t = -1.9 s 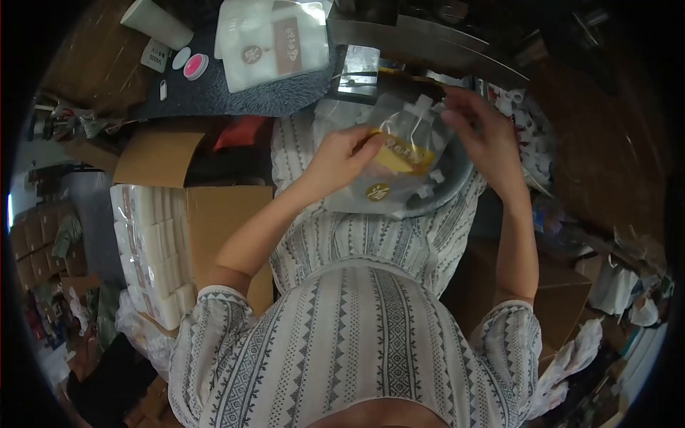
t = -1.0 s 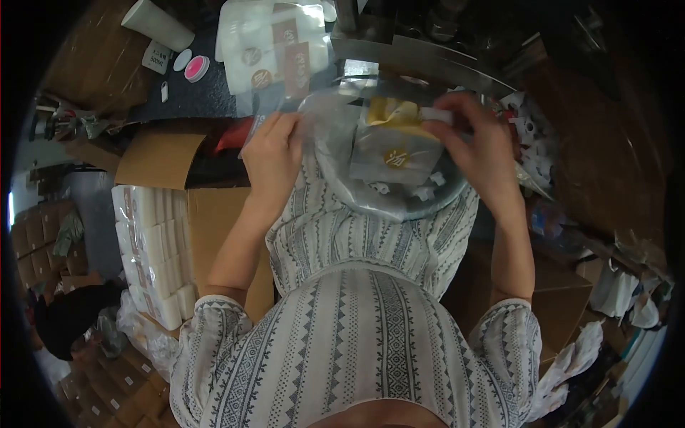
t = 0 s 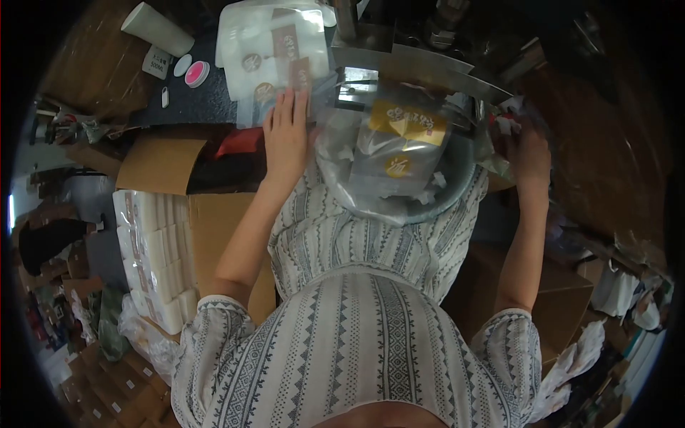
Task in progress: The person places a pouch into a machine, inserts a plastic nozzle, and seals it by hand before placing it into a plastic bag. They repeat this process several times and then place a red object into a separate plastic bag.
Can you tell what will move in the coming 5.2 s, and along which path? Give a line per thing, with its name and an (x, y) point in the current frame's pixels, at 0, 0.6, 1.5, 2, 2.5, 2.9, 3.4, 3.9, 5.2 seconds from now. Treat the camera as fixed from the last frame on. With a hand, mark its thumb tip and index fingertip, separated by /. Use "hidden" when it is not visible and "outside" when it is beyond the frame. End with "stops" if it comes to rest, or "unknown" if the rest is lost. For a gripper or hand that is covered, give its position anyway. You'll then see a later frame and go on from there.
clear pouch with yellow label: (280, 86) (307, 118) (400, 146) (400, 146) hidden hidden hidden hidden hidden
clear pouch with yellow label: hidden (275, 54) (275, 54) (279, 58) (302, 126) (374, 160) (399, 144) (399, 144) hidden
clear pouch with yellow label: hidden hidden hidden hidden (276, 65) (276, 65) (276, 65) (299, 124) (398, 142)
left hand: (314, 122)/(304, 91) (304, 133)/(304, 126) (348, 84)/(348, 86) (301, 81)/(285, 55) (296, 137)/(300, 125) (375, 165)/(373, 160) (358, 98)/(349, 94) (307, 135)/(307, 130) (310, 96)/(296, 80)
right hand: (512, 139)/(515, 123) (471, 129)/(466, 104) (541, 169)/(550, 159) (515, 143)/(519, 129) (441, 136)/(444, 118) (418, 140)/(426, 123) (502, 136)/(501, 122) (454, 140)/(451, 122) (507, 139)/(507, 130)

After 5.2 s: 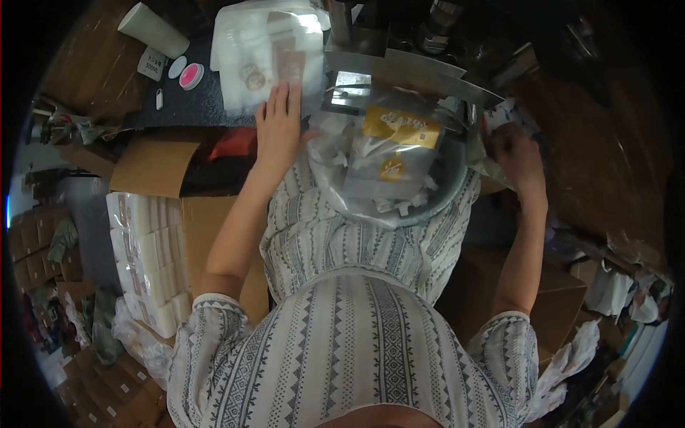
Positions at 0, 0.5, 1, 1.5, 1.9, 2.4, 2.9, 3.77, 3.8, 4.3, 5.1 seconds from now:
clear pouch with yellow label: (273, 77) (325, 134) (392, 155) (391, 149) (391, 149) (391, 149) hidden hidden hidden hidden hidden
clear pouch with yellow label: hidden (270, 62) (270, 62) (279, 84) (266, 94) (316, 139) (391, 154) (391, 147) (391, 147) hidden hidden
clear pouch with yellow label: hidden hidden hidden hidden hidden (270, 99) (270, 99) (358, 158) (363, 159) (391, 143) (394, 162)
white plastic nozzle: hidden (417, 128) (414, 115) (411, 103) (408, 93) hidden hidden hidden hidden hidden hidden
white plastic nozzle: hidden hidden hidden hidden (386, 127) (383, 132) (388, 123) (396, 108) (396, 108) hidden hidden
left hand: (304, 100)/(290, 83) (319, 142)/(320, 134) (397, 122)/(397, 126) (310, 118)/(300, 95) (271, 107)/(263, 98) (309, 149)/(313, 139) (395, 110)/(396, 118) (342, 166)/(345, 159) (352, 168)/(353, 162) (375, 126)/(377, 133) (302, 57)/(280, 31)
right hand: (499, 142)/(499, 134) (423, 145)/(417, 121) (467, 139)/(463, 118) (492, 131)/(490, 119) (392, 137)/(392, 117) (388, 140)/(386, 116) (492, 131)/(493, 116) (401, 151)/(408, 136) (405, 149)/(409, 133) (358, 208)/(353, 192) (434, 225)/(428, 210)

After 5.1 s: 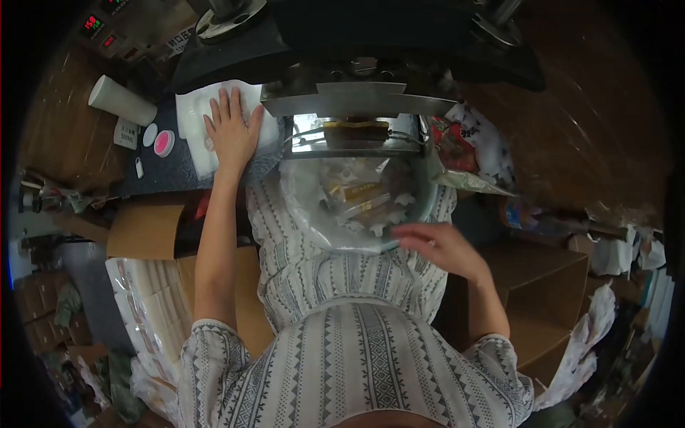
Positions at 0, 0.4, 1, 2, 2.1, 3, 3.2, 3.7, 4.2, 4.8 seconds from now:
clear pouch with yellow label: (230, 131) (238, 144) (263, 166) (349, 209) (345, 196) (345, 190) hidden hidden hidden hidden
clear pouch with yellow label: hidden hidden (229, 127) (229, 127) (229, 127) (256, 182) (302, 194) (349, 190) (349, 190) hidden
clear pouch with yellow label: hidden hidden hidden hidden hidden (230, 132) (230, 132) (230, 132) (265, 184) (358, 184)
white plastic nozzle: hidden hidden hidden (368, 147) (356, 127) hidden hidden hidden hidden hidden
white plastic nozzle: hidden hidden hidden hidden hidden (336, 164) (343, 176) hidden hidden hidden
left hand: (258, 111)/(234, 90) (273, 172)/(257, 144) (267, 187)/(262, 187) (350, 195)/(353, 193) (346, 168)/(349, 171) (253, 193)/(253, 187) (306, 207)/(306, 202) (312, 146)/(307, 144) (260, 197)/(259, 189) (345, 153)/(349, 157)
right hand: (406, 247)/(398, 234) (459, 154)/(465, 148) (468, 158)/(473, 153) (396, 169)/(391, 142) (415, 162)/(413, 136) (349, 172)/(343, 153) (355, 181)/(343, 160) (448, 135)/(446, 123) (373, 171)/(378, 157) (425, 163)/(426, 139)

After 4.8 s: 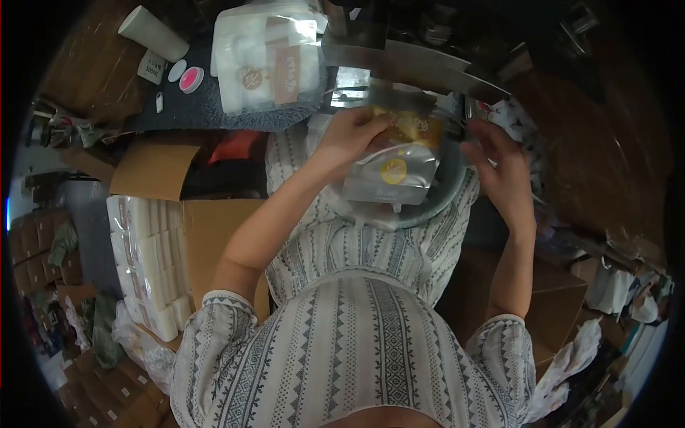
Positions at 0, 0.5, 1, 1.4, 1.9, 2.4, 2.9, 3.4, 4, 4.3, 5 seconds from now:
clear pouch with yellow label: (271, 70) (272, 104) (333, 149) (396, 159) (390, 153) (390, 153) hidden hidden hidden hidden hidden
clear pouch with yellow label: hidden hidden (269, 68) (269, 68) (276, 90) (311, 136) (392, 155) (392, 150) hidden hidden hidden
clear pouch with yellow label: hidden hidden hidden hidden hidden (270, 66) (270, 66) (275, 106) (375, 173) (390, 152) (396, 154)
left hand: (388, 116)/(390, 123) (291, 130)/(281, 116) (325, 160)/(326, 152) (387, 123)/(387, 131) (307, 122)/(298, 100) (313, 149)/(316, 140) (387, 116)/(391, 127) (294, 125)/(286, 112) (362, 168)/(357, 170) (384, 116)/(385, 137) (299, 58)/(286, 33)
right hand: (470, 144)/(476, 121) (496, 146)/(504, 138) (409, 143)/(407, 123) (463, 139)/(465, 120) (501, 137)/(507, 129) (413, 137)/(412, 119) (457, 136)/(460, 121) (495, 136)/(496, 129) (404, 135)/(413, 114) (397, 224)/(392, 205) (381, 195)/(384, 177)

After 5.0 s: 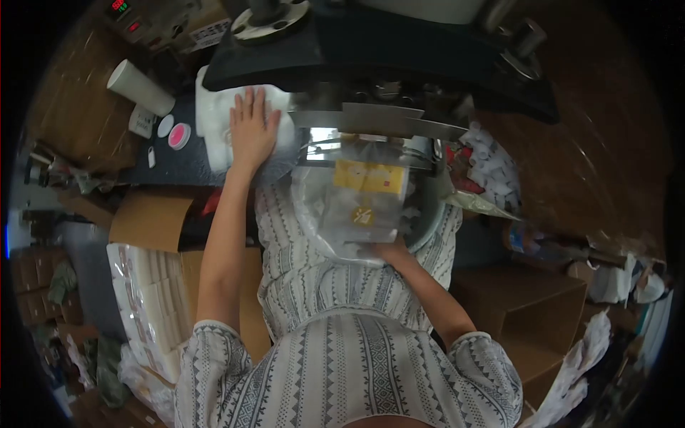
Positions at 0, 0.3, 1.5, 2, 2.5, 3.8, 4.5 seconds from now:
clear pouch with yellow label: (246, 128) (249, 131) (320, 201) (369, 200) (366, 194) hidden hidden
clear pouch with yellow label: hidden hidden (244, 134) (244, 134) (255, 164) (357, 205) (357, 205)
clear pouch with yellow label: hidden hidden hidden hidden hidden (250, 141) (305, 193)
left hand: (275, 114)/(261, 89) (273, 117)/(258, 93) (331, 214)/(328, 211) (360, 161)/(365, 166) (261, 193)/(258, 182) (343, 168)/(339, 174) (294, 213)/(295, 205)
right hand: (366, 235)/(368, 217) (479, 232)/(487, 227) (384, 207)/(374, 187) (472, 168)/(476, 152) (473, 170)/(479, 156) (460, 154)/(462, 142) (372, 191)/(375, 181)

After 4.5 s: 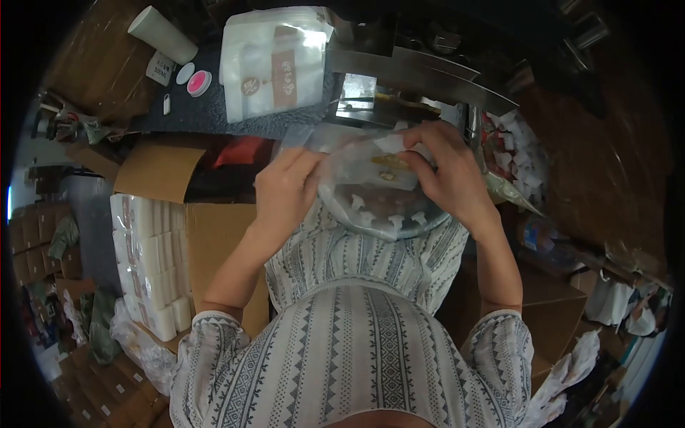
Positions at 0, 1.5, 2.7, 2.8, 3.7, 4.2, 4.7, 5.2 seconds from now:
clear pouch with yellow label: (332, 148) (394, 164) hidden hidden hidden hidden hidden hidden
clear pouch with yellow label: (273, 75) (295, 130) (394, 165) (394, 165) hidden hidden hidden hidden
clear pouch with yellow label: hidden (276, 81) (290, 123) (306, 140) (397, 158) (397, 158) hidden hidden
clear pouch with yellow label: hidden hidden (276, 74) (276, 74) (278, 83) (323, 152) (393, 168) (398, 160)
clear pouch with yellow label: hidden hidden hidden hidden hidden (275, 74) (275, 74) (281, 112)
white plastic nozzle: hidden hidden (462, 143) (408, 144) (409, 121) (409, 108) hidden hidden
left hand: (318, 167)/(321, 158) (290, 143)/(289, 139) (280, 150)/(285, 138) (293, 154)/(298, 143) (312, 111)/(300, 86) (331, 167)/(331, 163) (392, 121)/(393, 134) (297, 135)/(290, 117)
right hand: (408, 154)/(413, 143) (443, 155)/(446, 133) (465, 156)/(460, 133) (413, 158)/(408, 135) (491, 145)/(493, 128) (391, 162)/(383, 139) (518, 171)/(525, 159) (506, 163)/(503, 148)

